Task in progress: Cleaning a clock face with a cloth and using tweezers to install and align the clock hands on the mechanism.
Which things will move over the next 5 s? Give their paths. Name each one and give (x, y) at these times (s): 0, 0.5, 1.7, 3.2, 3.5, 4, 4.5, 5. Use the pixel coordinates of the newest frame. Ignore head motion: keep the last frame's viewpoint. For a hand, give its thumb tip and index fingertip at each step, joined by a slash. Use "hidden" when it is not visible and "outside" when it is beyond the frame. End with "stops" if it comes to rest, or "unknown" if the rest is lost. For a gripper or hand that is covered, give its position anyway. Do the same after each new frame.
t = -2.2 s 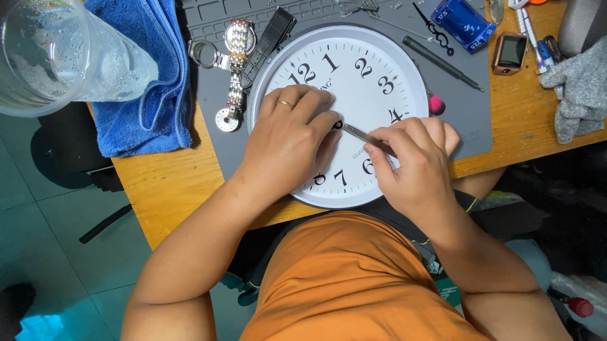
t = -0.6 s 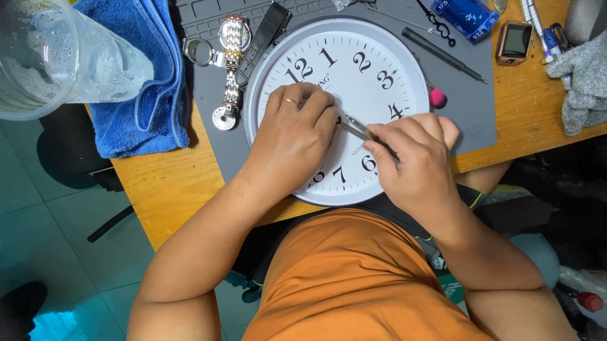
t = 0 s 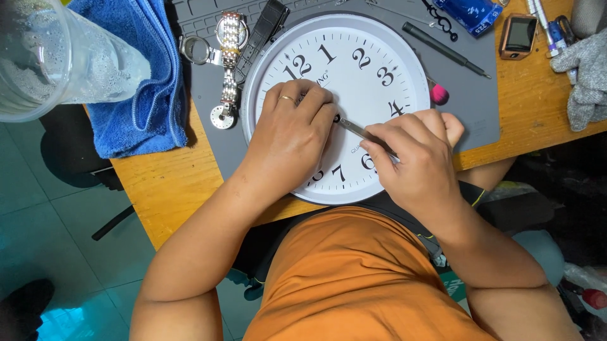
metal tweezers: (366, 135) (368, 124) (364, 116) (366, 121) (404, 117) (441, 124) (446, 125) (446, 123)
left hand: (330, 117)/(329, 114) (327, 117)/(330, 116) (326, 115)/(330, 108) (319, 110)/(327, 109) (322, 114)/(327, 114) (334, 121)/(337, 115) (339, 117)/(338, 113) (451, 50)/(425, 42)
right hand: (366, 138)/(369, 131) (371, 127)/(374, 121) (371, 121)/(368, 115) (370, 123)/(370, 122) (409, 118)/(410, 111) (444, 126)/(449, 114) (455, 128)/(456, 118) (455, 125)/(457, 118)

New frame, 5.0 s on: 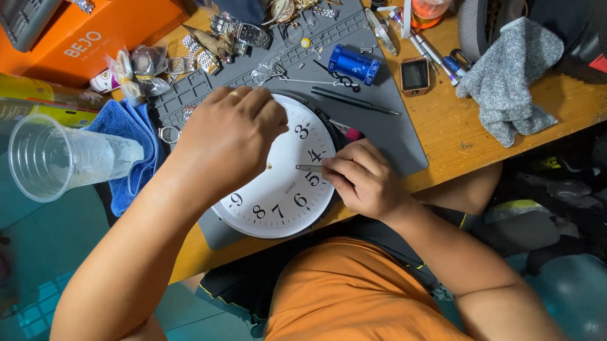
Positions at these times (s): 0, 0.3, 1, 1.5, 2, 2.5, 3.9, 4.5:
metal tweezers: (315, 169) (317, 169) (317, 166) (374, 133) (341, 159) (270, 185) (256, 176) (256, 175)
round white wall clock: (267, 166) (267, 166) (267, 166) (267, 166) (260, 168) (253, 178) (253, 169) (259, 168)
left hand: (285, 120)/(274, 116) (344, 82)/(333, 80) (344, 74)/(348, 67) (180, 211)/(171, 196) (211, 220)/(204, 216) (245, 311)/(248, 306) (199, 161)/(183, 160) (197, 169)/(192, 165)
right hand: (323, 169)/(324, 163) (325, 172)/(325, 160) (327, 169)/(325, 155) (379, 134)/(379, 126) (335, 167)/(341, 148) (269, 192)/(265, 176) (255, 177)/(254, 173) (253, 175)/(259, 176)

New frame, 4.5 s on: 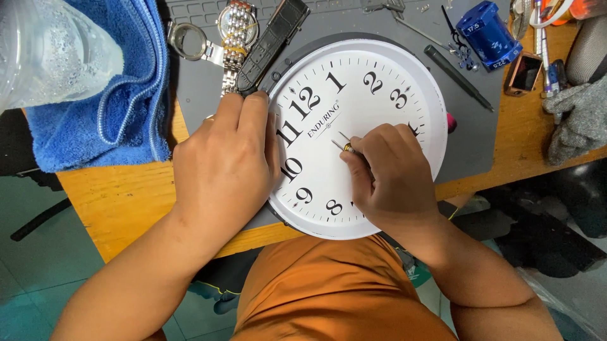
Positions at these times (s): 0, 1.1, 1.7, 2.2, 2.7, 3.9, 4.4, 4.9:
metal tweezers: (353, 151) (347, 149) (341, 153) (341, 151) (341, 153) (347, 154) stops
left hand: (263, 122)/(258, 113) (259, 130)/(255, 123) (255, 126)/(252, 124) (252, 132)/(249, 131) (248, 131)/(248, 128) (246, 132)/(241, 131) stops
right hand: (350, 150)/(358, 154) (345, 155)/(353, 156) (364, 155)/(347, 150) (348, 154)/(348, 150) (354, 158)/(347, 151) (365, 151)/(356, 147) (341, 158)/(352, 159) (343, 154)/(355, 160)

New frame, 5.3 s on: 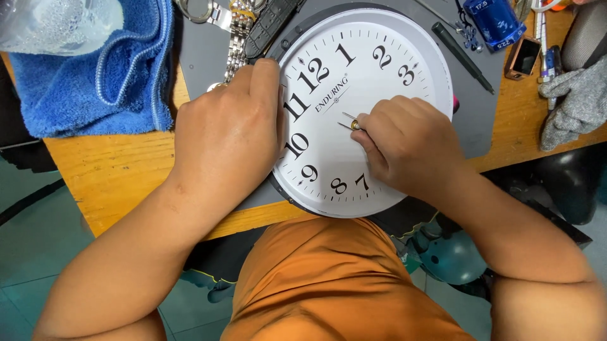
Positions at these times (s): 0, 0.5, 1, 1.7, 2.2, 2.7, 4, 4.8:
metal tweezers: (358, 126) (370, 81) (365, 130) (357, 130) (393, 116) (405, 99) (367, 132) (362, 129)
left hand: (259, 99)/(257, 97) (264, 97)/(259, 98) (258, 101)/(261, 96) (258, 98)/(260, 96) (259, 98)/(261, 96) (271, 90)/(264, 91) (272, 89)/(262, 93) (274, 88)/(266, 82)
right hand: (357, 127)/(370, 132) (366, 120)/(366, 124) (367, 138)/(371, 122) (368, 126)/(358, 123) (393, 124)/(399, 105) (361, 128)/(369, 107) (362, 135)/(370, 118) (368, 129)/(365, 119)

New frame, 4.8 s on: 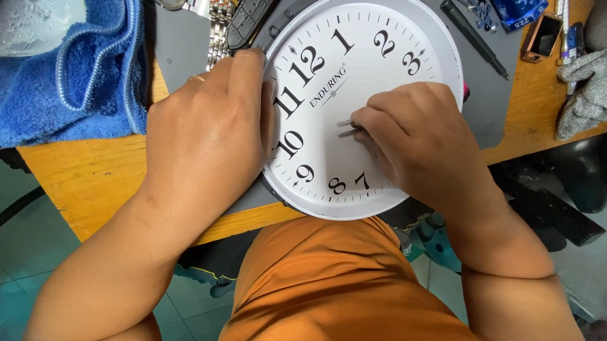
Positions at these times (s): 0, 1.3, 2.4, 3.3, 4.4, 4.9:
round white wall clock: (359, 111) (359, 109) (358, 109) (358, 109) (358, 109) (366, 125)

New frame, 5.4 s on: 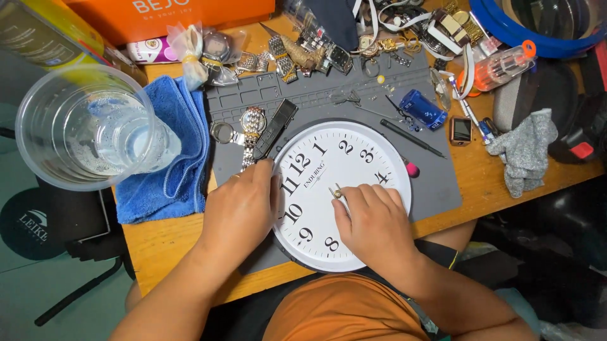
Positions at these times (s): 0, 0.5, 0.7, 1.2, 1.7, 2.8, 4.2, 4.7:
round white wall clock: (340, 196) (336, 193) (336, 192) (334, 189) (334, 186) stops
left hand: (270, 182)/(268, 170) (270, 180)/(267, 170) (271, 180)/(267, 170) (270, 179)/(262, 182) (270, 179)/(262, 178) (268, 178)/(262, 178) (269, 178)/(263, 174) (269, 178)/(263, 173)
right hand: (335, 203)/(343, 195) (350, 199)/(343, 191) (343, 204)/(342, 194) (342, 197)/(339, 192) (337, 200)/(342, 194) (341, 195)/(339, 188) (335, 199)/(342, 190) (344, 197)/(347, 189)

